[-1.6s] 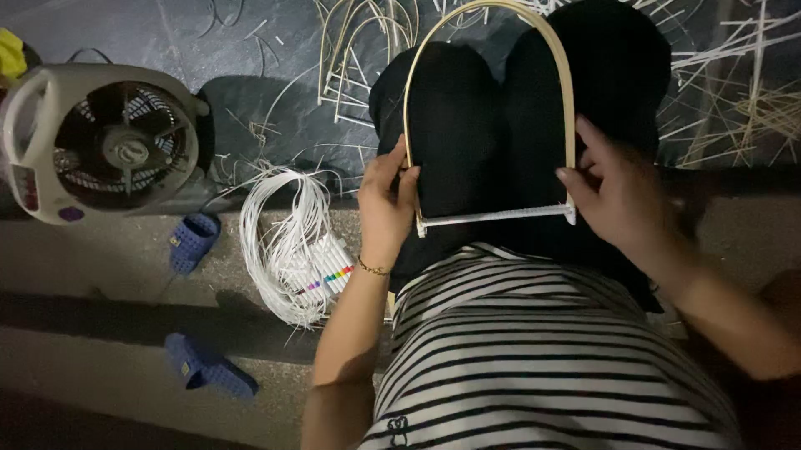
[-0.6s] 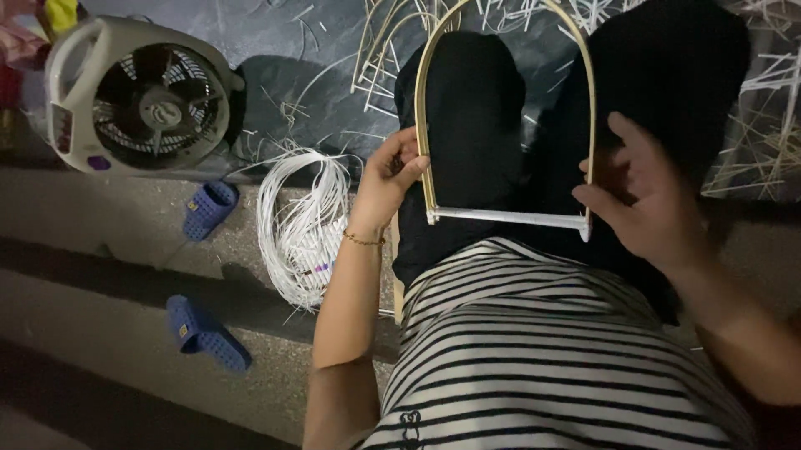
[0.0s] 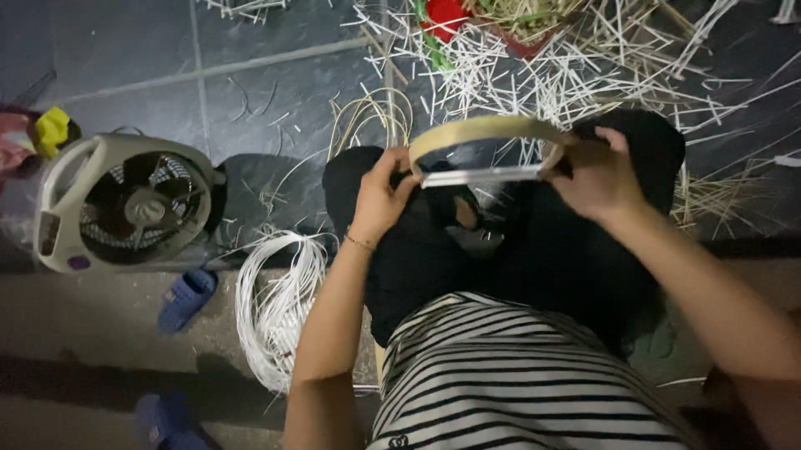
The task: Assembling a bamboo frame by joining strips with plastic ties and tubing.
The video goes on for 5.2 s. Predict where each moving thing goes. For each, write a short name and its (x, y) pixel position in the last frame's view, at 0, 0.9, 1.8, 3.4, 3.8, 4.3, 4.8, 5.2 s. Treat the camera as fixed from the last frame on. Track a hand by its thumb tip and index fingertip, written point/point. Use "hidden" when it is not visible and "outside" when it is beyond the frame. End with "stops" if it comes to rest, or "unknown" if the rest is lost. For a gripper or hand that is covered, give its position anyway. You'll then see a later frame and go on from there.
U-shaped bamboo frame pair with white crossbars: (486, 144) (460, 191) (466, 183) hidden (477, 170) (467, 164) (453, 159) (467, 166)
white plastic binding strip: hidden hidden hidden (657, 167) (475, 143) (499, 141) (486, 145) (573, 153)
left hand: (418, 176)/(411, 156) (411, 189)/(423, 194) (446, 195)/(448, 194) unknown
right hand: (546, 177)/(551, 165) (493, 202)/(488, 185) (483, 200)/(487, 196) (679, 103)/(665, 96) (510, 146)/(504, 148) (520, 171)/(512, 177) (495, 171)/(488, 175) (491, 209)/(491, 197)

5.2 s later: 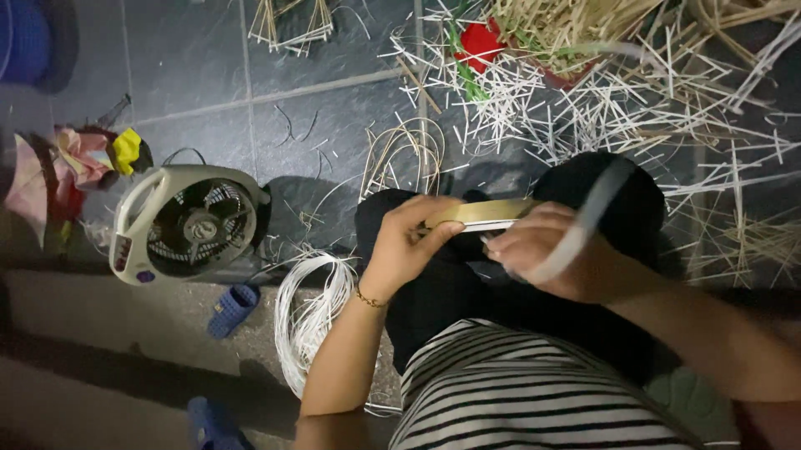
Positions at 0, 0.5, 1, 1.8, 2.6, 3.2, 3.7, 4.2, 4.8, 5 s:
U-shaped bamboo frame pair with white crossbars: (484, 214) (463, 220) (462, 218) (487, 223) (473, 225) (481, 233) (492, 230) (484, 230) (490, 235) (492, 235)
white plastic binding strip: (595, 206) (564, 280) (571, 279) (467, 187) (470, 226) (483, 258) (494, 189) (470, 234) (531, 207) (528, 216)
left hand: (460, 228)/(459, 204) (463, 234)/(451, 194) (462, 233)/(458, 208) (473, 235)/(464, 215) (467, 238)/(471, 234) (473, 254)/(475, 229) (463, 251)/(472, 224) (471, 246)/(474, 226) (476, 258)/(472, 226) (476, 256)/(477, 229)
right hand: (509, 261)/(509, 249) (475, 249)/(477, 252) (481, 247)/(476, 246) (457, 185)/(476, 185) (489, 256)/(478, 249) (475, 210)/(479, 209) (501, 150)/(502, 160) (489, 267)/(468, 268) (467, 197)/(488, 201) (469, 199)/(490, 203)

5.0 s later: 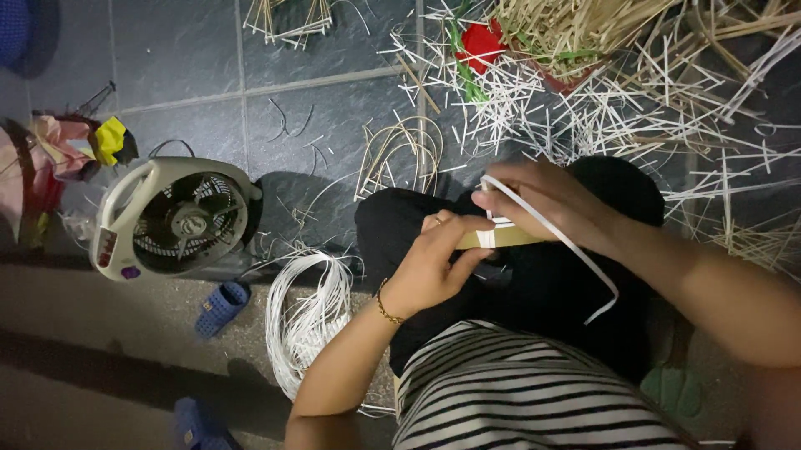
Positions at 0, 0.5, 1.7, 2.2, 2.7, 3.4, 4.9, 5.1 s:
white plastic binding strip: (538, 215) (482, 233) (480, 236) (511, 288) (488, 176) (478, 239) (482, 250) (498, 289)
right hand: (479, 197)/(499, 201) (511, 268)/(500, 263) (517, 260)/(514, 254) (501, 294)/(499, 281) (485, 201)/(500, 212) (515, 246)/(507, 232) (480, 275)/(467, 273) (488, 292)/(486, 281)

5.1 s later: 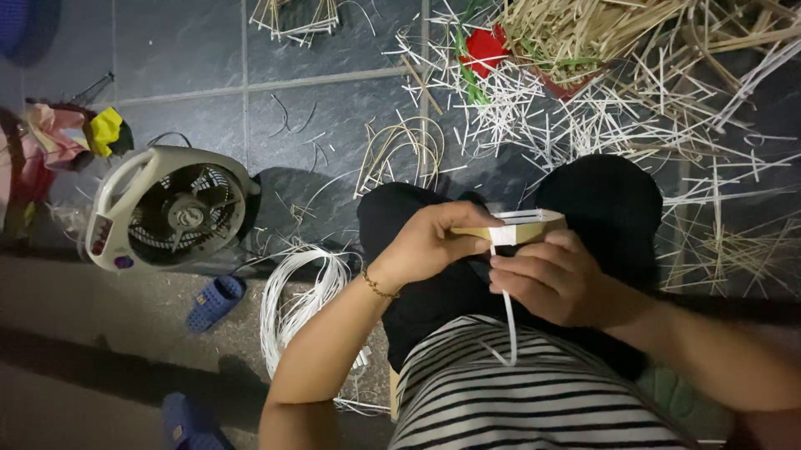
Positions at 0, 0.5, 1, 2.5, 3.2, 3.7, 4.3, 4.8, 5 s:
U-shaped bamboo frame pair with white crossbars: (508, 230) (512, 231) (506, 233) (494, 234) (495, 234) (489, 234) (490, 231) (500, 227) (499, 233)
white plastic binding strip: (504, 288) (564, 170) (484, 237) (516, 207) (502, 206) (491, 202) (493, 199) (486, 195) (479, 202)
left hand: (486, 245)/(499, 229) (504, 250)/(491, 224) (493, 250)/(500, 234) (515, 254)/(484, 224) (516, 249)/(481, 224) (509, 243)/(480, 217) (506, 234)/(476, 210) stops
right hand: (494, 290)/(493, 279) (525, 201)/(523, 202) (529, 231)/(525, 222) (498, 218)/(492, 197) (494, 225)/(481, 196) (488, 232)/(491, 212) (491, 213)/(491, 201) (511, 262)/(500, 254) (511, 284)/(500, 273)

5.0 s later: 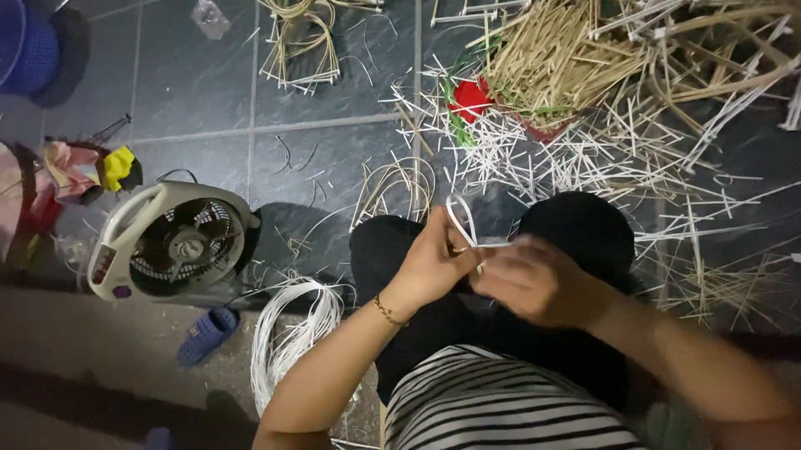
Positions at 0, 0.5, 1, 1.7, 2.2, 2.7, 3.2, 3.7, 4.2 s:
U-shaped bamboo frame pair with white crossbars: (482, 254) (491, 249) (483, 235) (503, 251) (516, 252) (467, 234) (546, 247) (544, 238) (585, 264)
white plastic binding strip: (463, 225) (488, 309) (587, 193) (580, 191) (555, 174) (417, 142) (474, 234) (500, 194) (489, 232)
left hand: (484, 252)/(459, 229) (475, 241)/(469, 223) (493, 256)/(474, 247) (501, 264)/(503, 233) (487, 254)/(498, 231) (397, 177)/(405, 159) (466, 233)/(475, 233) (464, 226)/(471, 219) (476, 232)/(478, 220)
right hand: (493, 301)/(483, 291) (490, 289)/(486, 282) (514, 228)/(513, 220) (523, 241)/(514, 230) (553, 233)/(532, 241) (630, 199)/(618, 179) (482, 225)/(479, 213) (545, 225)/(544, 225) (492, 249)/(491, 239)

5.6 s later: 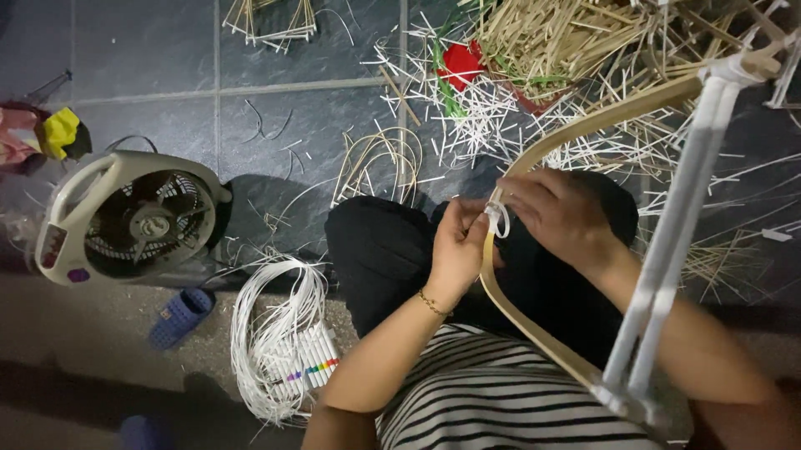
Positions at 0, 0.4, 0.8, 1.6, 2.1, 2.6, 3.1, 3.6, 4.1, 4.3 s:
U-shaped bamboo frame pair with white crossbars: (588, 238) (608, 241) (608, 251) (559, 227) (596, 238) (517, 183) (482, 196) (519, 202) (546, 221) (552, 223)
white plastic binding strip: (498, 219) (505, 220) (503, 221) (497, 206) (491, 212) (481, 210) (535, 196) (590, 222) (602, 233) (617, 239)
left hand: (486, 217)/(486, 206) (485, 219)/(485, 206) (490, 218)/(488, 210) (479, 205)/(493, 211) (482, 207)/(495, 204) (481, 212)/(494, 217) (486, 214)/(501, 213) (553, 234)/(555, 244) (547, 234)/(552, 248) (562, 245)/(566, 246)
right hand: (506, 204)/(503, 180) (511, 197)/(500, 183) (525, 194)/(513, 179) (500, 220)/(503, 210) (497, 232)/(494, 225) (520, 215)/(515, 187) (593, 172)/(592, 164) (585, 210)/(583, 216) (620, 406)/(639, 388) (604, 397)/(623, 377)

